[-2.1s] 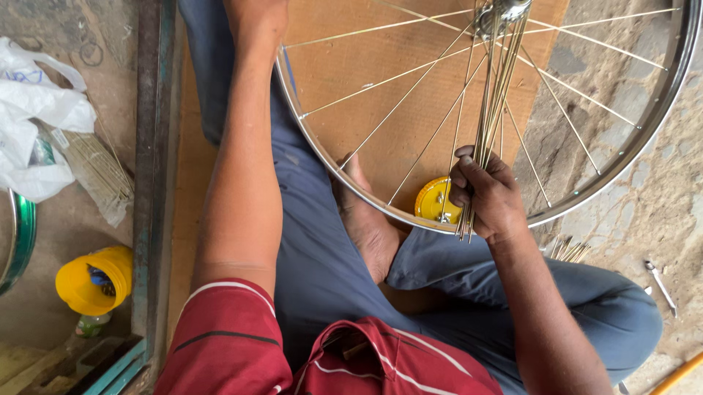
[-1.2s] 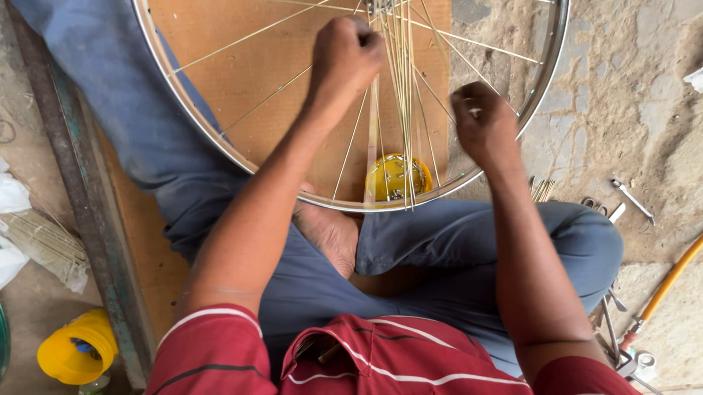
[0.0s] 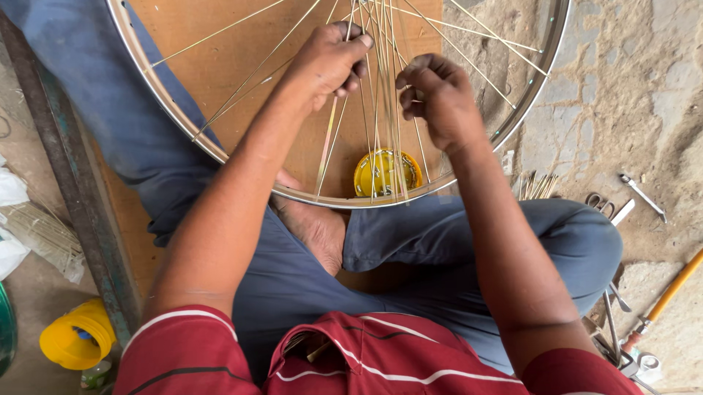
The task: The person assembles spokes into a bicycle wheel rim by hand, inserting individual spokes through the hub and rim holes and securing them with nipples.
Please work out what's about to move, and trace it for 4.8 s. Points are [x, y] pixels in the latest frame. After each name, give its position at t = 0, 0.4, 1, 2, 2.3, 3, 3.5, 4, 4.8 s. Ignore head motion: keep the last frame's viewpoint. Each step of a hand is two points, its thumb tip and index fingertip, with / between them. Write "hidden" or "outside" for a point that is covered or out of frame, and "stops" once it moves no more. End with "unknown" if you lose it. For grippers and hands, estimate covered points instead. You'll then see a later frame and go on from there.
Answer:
spoked bicycle wheel: [346, 60] [352, 61] [342, 59] [325, 90] [319, 96] [355, 70] [330, 42] [335, 75] [335, 86]
shallow yellow dish of spoke nipples: [388, 178] [388, 178] [388, 178] [388, 178] [388, 178] [388, 178] [388, 178] [388, 178] [489, 172]
bunch of loose metal spokes: [387, 104] [401, 99] [392, 100] [371, 130] [366, 136] [390, 122] [361, 103] [391, 111] [374, 116]
left hand: [369, 39]/[367, 43] [313, 35]/[305, 29] [394, 70]/[389, 69] [383, 76]/[396, 77] [379, 80]/[388, 86] [399, 82]/[406, 84] [369, 49]/[383, 50] [403, 51]/[399, 61] [387, 57]/[380, 69]
right hand: [406, 71]/[406, 75] [396, 85]/[404, 101] [395, 140]/[416, 147] [400, 115]/[397, 107] [542, 135]/[537, 137] [582, 281]/[574, 287] [565, 299]/[553, 301] [531, 228]/[537, 208] [515, 173]/[516, 159]

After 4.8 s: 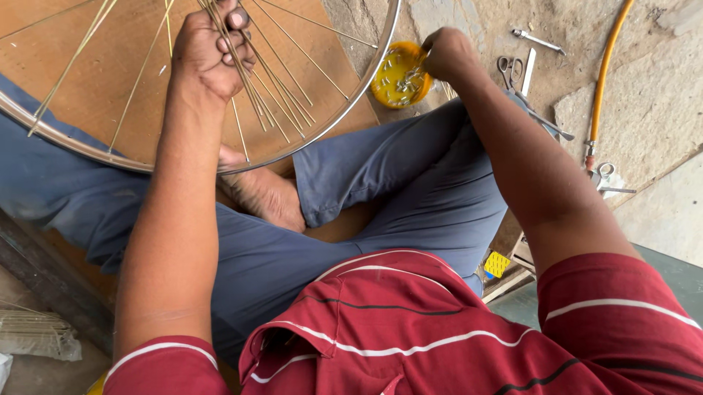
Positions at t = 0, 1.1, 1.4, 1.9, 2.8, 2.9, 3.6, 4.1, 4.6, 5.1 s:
spoked bicycle wheel: [192, 49] [158, 12] outside [196, 0] [177, 77] [188, 87] [207, 96] [213, 95] [181, 77] [171, 54]
shallow yellow dish of spoke nipples: [401, 75] [370, 63] stops
bunch of loose metal spokes: [250, 64] [226, 33] [234, 21] outside hidden hidden hidden hidden hidden hidden
left hand: outside/[227, 11] [230, 14]/[232, 5] [231, 36]/[231, 21] [154, 53]/[137, 34] [274, 21]/[277, 39] [273, 23]/[280, 44] [277, 34]/[280, 60] [281, 32]/[286, 56] [295, 32]/[302, 43] [334, 68]/[336, 75]
right hand: [425, 64]/[420, 51] [244, 58]/outside [230, 63]/outside outside [327, 130]/[314, 108] [331, 130]/[314, 99] [320, 132]/[309, 104] [321, 135]/[306, 114] [327, 131]/[319, 108] [356, 126]/[347, 121]

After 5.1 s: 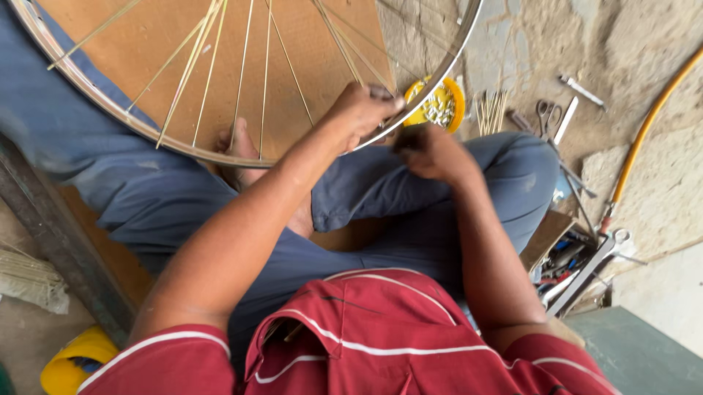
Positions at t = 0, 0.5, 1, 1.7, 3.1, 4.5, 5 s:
spoked bicycle wheel: [253, 49] [258, 38] [271, 42] [287, 29] [283, 3] outside outside
left hand: [405, 98]/[403, 104] [409, 105]/[409, 115] [420, 97]/[417, 109] [420, 97]/[416, 107] [417, 94]/[413, 101] [412, 94]/[404, 102] [404, 83]/[395, 94]
right hand: [408, 156]/[399, 148] [438, 99]/[438, 96] [428, 98]/[436, 100] [426, 96]/[432, 97] [431, 102]/[444, 97] [414, 111]/[416, 107] [408, 111]/[412, 102]

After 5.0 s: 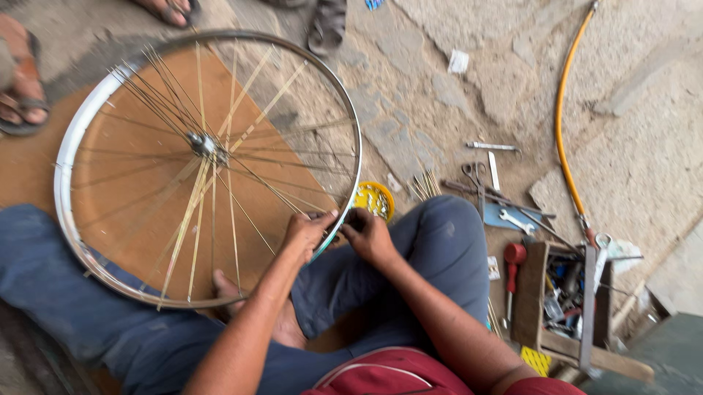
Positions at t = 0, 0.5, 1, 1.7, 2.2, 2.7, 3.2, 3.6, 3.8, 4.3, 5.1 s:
spoked bicycle wheel: [210, 165] [214, 191] [238, 182] [236, 184] [238, 232] [239, 222] [241, 215] [242, 214] [243, 208] [249, 184] [256, 175]
left hand: [335, 211]/[334, 221] [332, 216]/[331, 224] [345, 214]/[345, 220] [316, 227]/[304, 238] [319, 238]/[319, 239] [318, 225]/[313, 221] [321, 225]/[317, 223] [323, 229]/[318, 227] [327, 234]/[321, 234] [332, 228]/[327, 241] [258, 220]/[254, 219]
right hand: [345, 227]/[346, 220] [374, 209]/[366, 203] [364, 202]/[363, 200] [370, 187]/[375, 192] [374, 191]/[371, 191] [334, 242]/[341, 238] [339, 242]/[346, 241] [336, 241]/[340, 237] [338, 238]/[337, 235] [334, 243]/[335, 239] [333, 241]/[335, 236]

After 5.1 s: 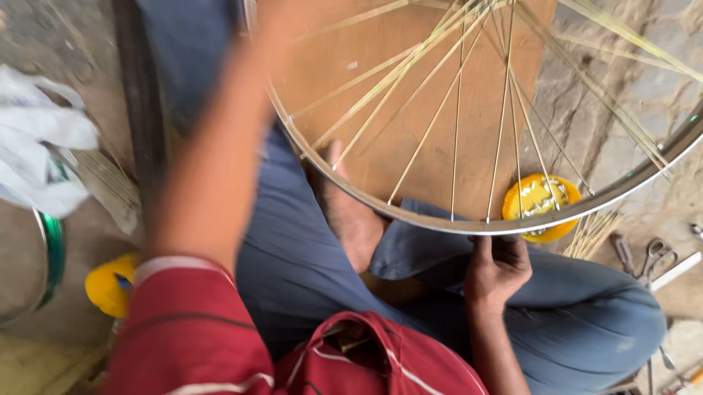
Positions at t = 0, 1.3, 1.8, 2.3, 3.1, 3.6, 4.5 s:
spoked bicycle wheel: [483, 71] [471, 71] [436, 120] [450, 100] [445, 116] [471, 110] [444, 79]
left hand: [431, 126]/[426, 118] [358, 28]/[350, 24] [491, 181]/[483, 175] [511, 226]/[496, 211] [479, 222]/[462, 214] [464, 235]/[464, 223] [474, 115]/[457, 127]
right hand: [486, 230]/[494, 227] [477, 225]/[481, 217] [494, 245]/[504, 235] [495, 236]/[502, 230] [554, 231]/[572, 211] [524, 253]/[525, 237] [471, 113]/[464, 131]

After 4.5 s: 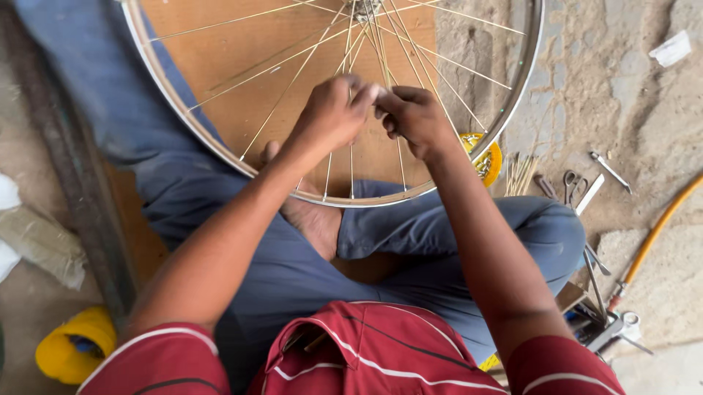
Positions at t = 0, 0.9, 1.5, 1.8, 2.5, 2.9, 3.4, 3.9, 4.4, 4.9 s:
spoked bicycle wheel: [346, 60] [333, 41] [336, 41] [331, 27] [313, 98] [317, 109] stops
left hand: [377, 88]/[367, 102] [364, 57]/[364, 61] [364, 59]/[366, 63] [372, 61]/[367, 61] [436, 178]/[441, 175] [445, 174]/[446, 178] [441, 169]/[436, 175] [441, 163]/[439, 165] stops
right hand: [378, 89]/[377, 107] [406, 2]/outside outside [525, 34]/[516, 48] [467, 183]/[473, 180] [457, 181]/[466, 180] [455, 180]/[468, 177] [464, 208]/[464, 198] [454, 185]/[466, 187] [448, 188]/[460, 187]

